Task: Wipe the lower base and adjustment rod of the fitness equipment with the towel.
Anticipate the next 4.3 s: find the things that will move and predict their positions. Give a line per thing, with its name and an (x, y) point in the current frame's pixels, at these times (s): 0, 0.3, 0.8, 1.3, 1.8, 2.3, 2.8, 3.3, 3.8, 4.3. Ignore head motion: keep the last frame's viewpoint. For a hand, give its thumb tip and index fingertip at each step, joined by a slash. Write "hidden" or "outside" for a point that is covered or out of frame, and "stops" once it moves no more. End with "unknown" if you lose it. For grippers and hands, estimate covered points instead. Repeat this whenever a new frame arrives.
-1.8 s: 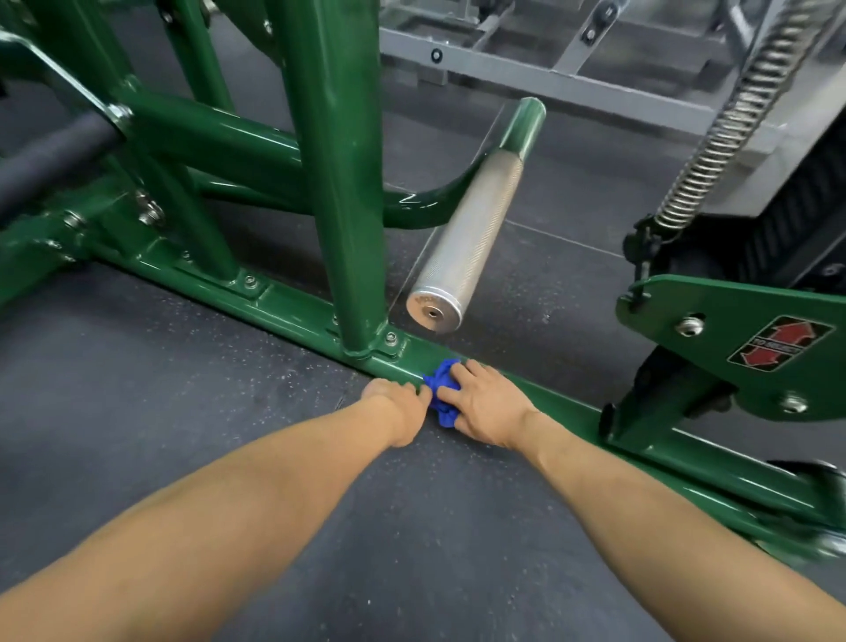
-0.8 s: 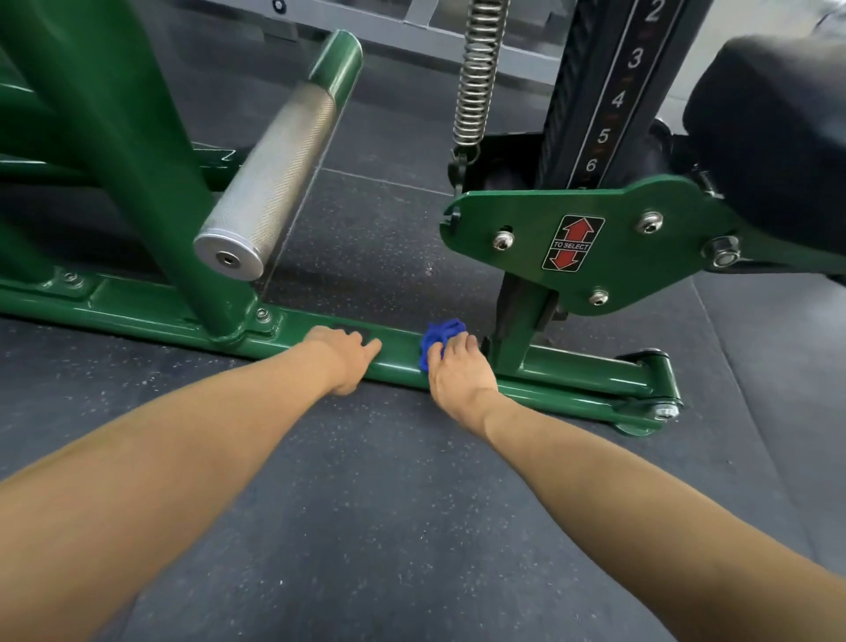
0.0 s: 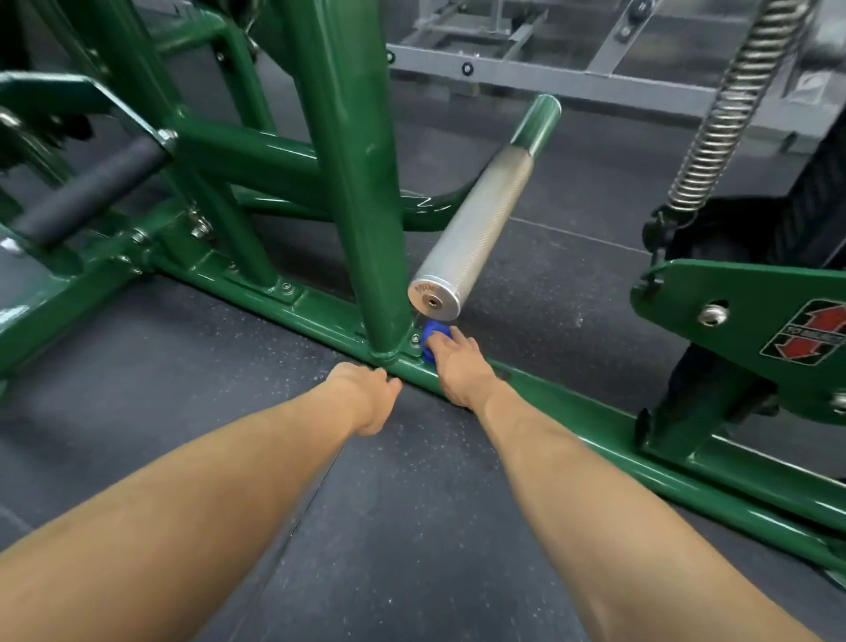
blue towel: (434, 338) (444, 351) (433, 360) (380, 359) (365, 365) (368, 305) (381, 283) (353, 195) (346, 161) (304, 160)
left hand: (372, 408)/(387, 379) (374, 409)/(384, 376) (335, 392)/(346, 350) (368, 371)/(368, 368) (358, 334)/(360, 369) (330, 269)/(345, 267) (369, 294)/(344, 225) (363, 192)/(320, 138) (367, 159)/(329, 137) (284, 175)/(289, 141)
right hand: (453, 367)/(436, 343) (461, 373)/(442, 355) (452, 362)/(439, 346) (387, 347)/(389, 340) (398, 358)/(396, 344) (413, 322)/(423, 305) (414, 309)/(415, 282) (413, 377)/(424, 334) (411, 342)/(414, 332) (319, 199)/(376, 165)

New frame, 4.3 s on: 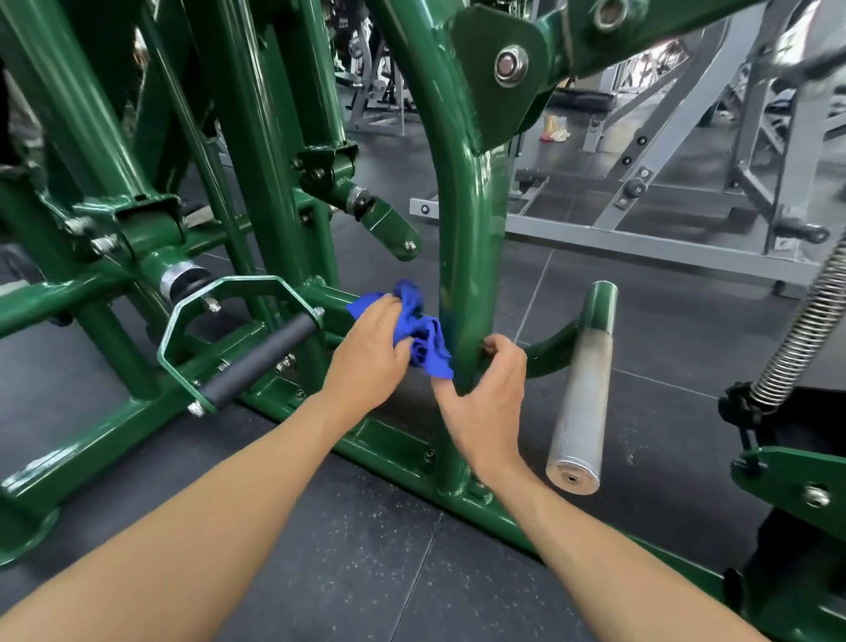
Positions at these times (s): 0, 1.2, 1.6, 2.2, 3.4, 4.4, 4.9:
blue towel: (412, 328) (318, 300) (397, 371) (425, 439) (432, 496) (431, 488) (413, 495)
left hand: (396, 341)/(401, 313) (343, 348)/(341, 313) (367, 343)/(369, 350) (426, 405)/(437, 405) (424, 478)/(436, 463) (425, 480)/(426, 473) (408, 488)/(411, 482)
right hand: (438, 368)/(483, 341) (433, 358)/(490, 318) (434, 357)/(490, 317) (435, 358)/(489, 318) (434, 356)/(490, 320) (435, 353)/(493, 319) (438, 352)/(498, 321)

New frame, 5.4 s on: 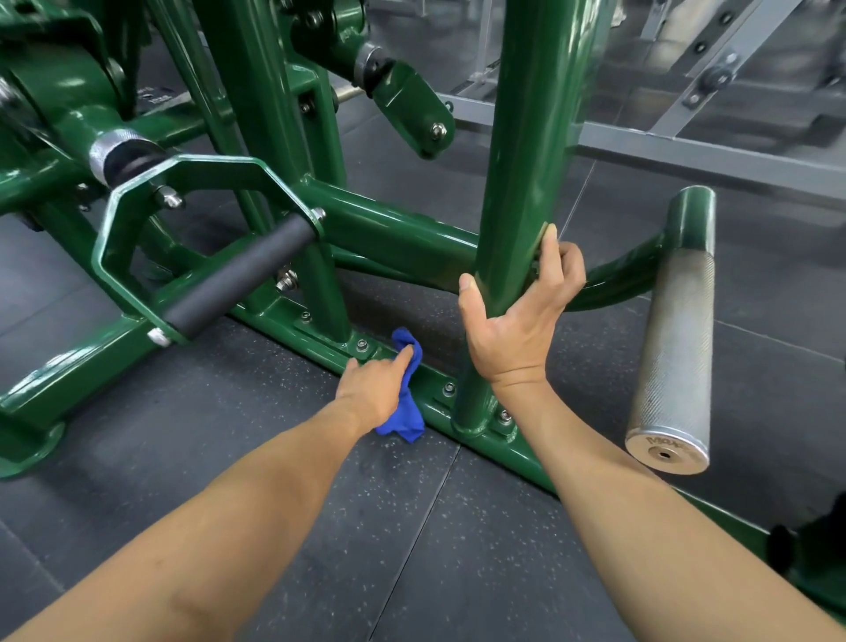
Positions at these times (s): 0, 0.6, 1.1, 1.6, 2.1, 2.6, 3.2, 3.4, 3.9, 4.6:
blue towel: (404, 394) (390, 382) (407, 376) (398, 372) (380, 301) (362, 322) (357, 330) (342, 337) (308, 322) (408, 381)
left hand: (386, 384)/(402, 341) (378, 388)/(396, 352) (400, 394)/(440, 367) (413, 370)/(424, 363) (365, 316)/(381, 299) (360, 347)/(369, 338) (331, 344)/(336, 341) (307, 338)/(318, 332) (300, 332)/(306, 316) (418, 405)/(427, 391)

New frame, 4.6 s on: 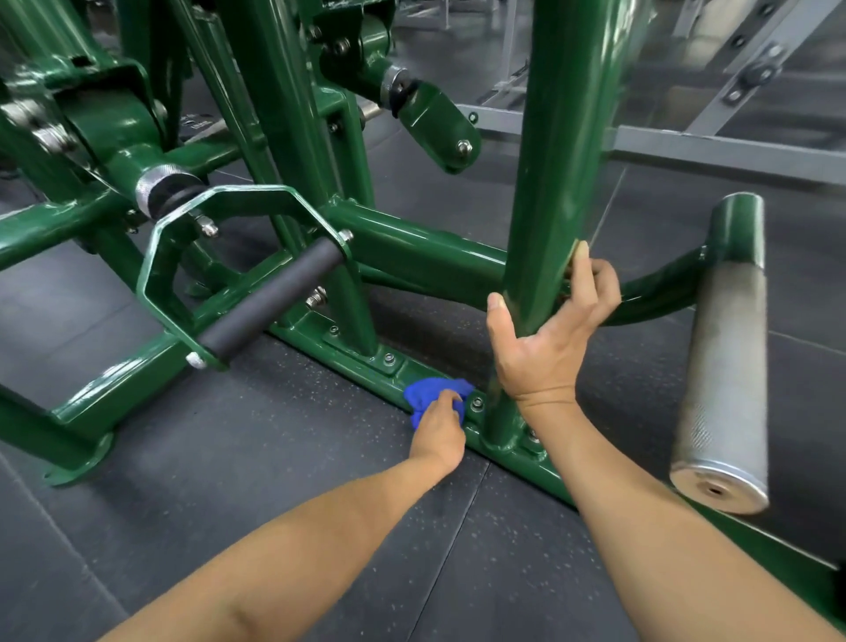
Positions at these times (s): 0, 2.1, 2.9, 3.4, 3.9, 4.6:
blue towel: (435, 396) hidden (404, 344) (376, 316) (402, 329) (455, 354)
left hand: (445, 420)/(455, 406) (333, 325)/(335, 324) (423, 373)/(436, 356) (399, 327)/(404, 315) (397, 321)/(389, 315) (432, 337)/(441, 341)
right hand: (499, 293)/(585, 250) (498, 297)/(580, 255) (498, 294)/(582, 247) (492, 300)/(570, 252) (487, 301)/(563, 251) (493, 300)/(577, 245)

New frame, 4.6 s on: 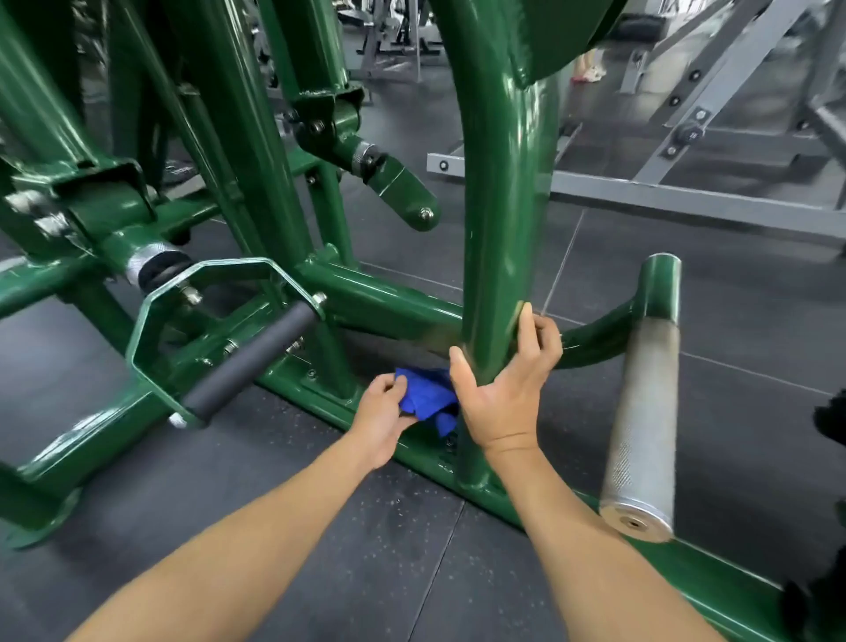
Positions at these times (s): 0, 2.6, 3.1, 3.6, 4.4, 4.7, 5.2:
blue towel: (427, 397) (558, 351) (533, 379) (522, 491) (530, 537) (485, 513) (529, 530)
left hand: (406, 382)/(414, 385) (564, 367)/(560, 341) (527, 437)/(528, 374) (504, 562)/(505, 507) (483, 582)/(483, 525) (456, 565)/(455, 517) (502, 573)/(507, 523)
right hand: (455, 352)/(525, 304) (605, 376)/(589, 378) unknown

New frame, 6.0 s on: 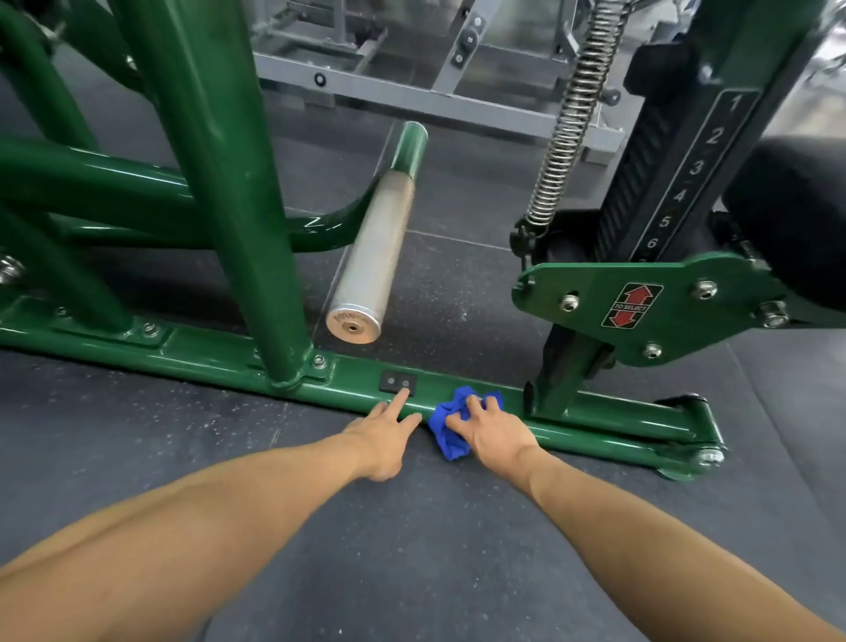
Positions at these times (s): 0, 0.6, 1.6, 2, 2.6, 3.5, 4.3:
blue towel: (457, 421) (489, 428) (598, 456) (571, 449) (612, 456) (697, 417) (595, 404)
left hand: (384, 452)/(415, 409) (407, 462)/(445, 427) (469, 451)/(480, 408) (480, 446)/(472, 429) (470, 447)/(487, 405) (477, 438)/(487, 414) (551, 449)/(573, 419)
right hand: (484, 431)/(459, 413) (497, 433)/(489, 417) (618, 456)/(608, 429) (598, 461)/(578, 421) (636, 466)/(623, 438) (714, 449)/(715, 421) (598, 426)/(589, 406)

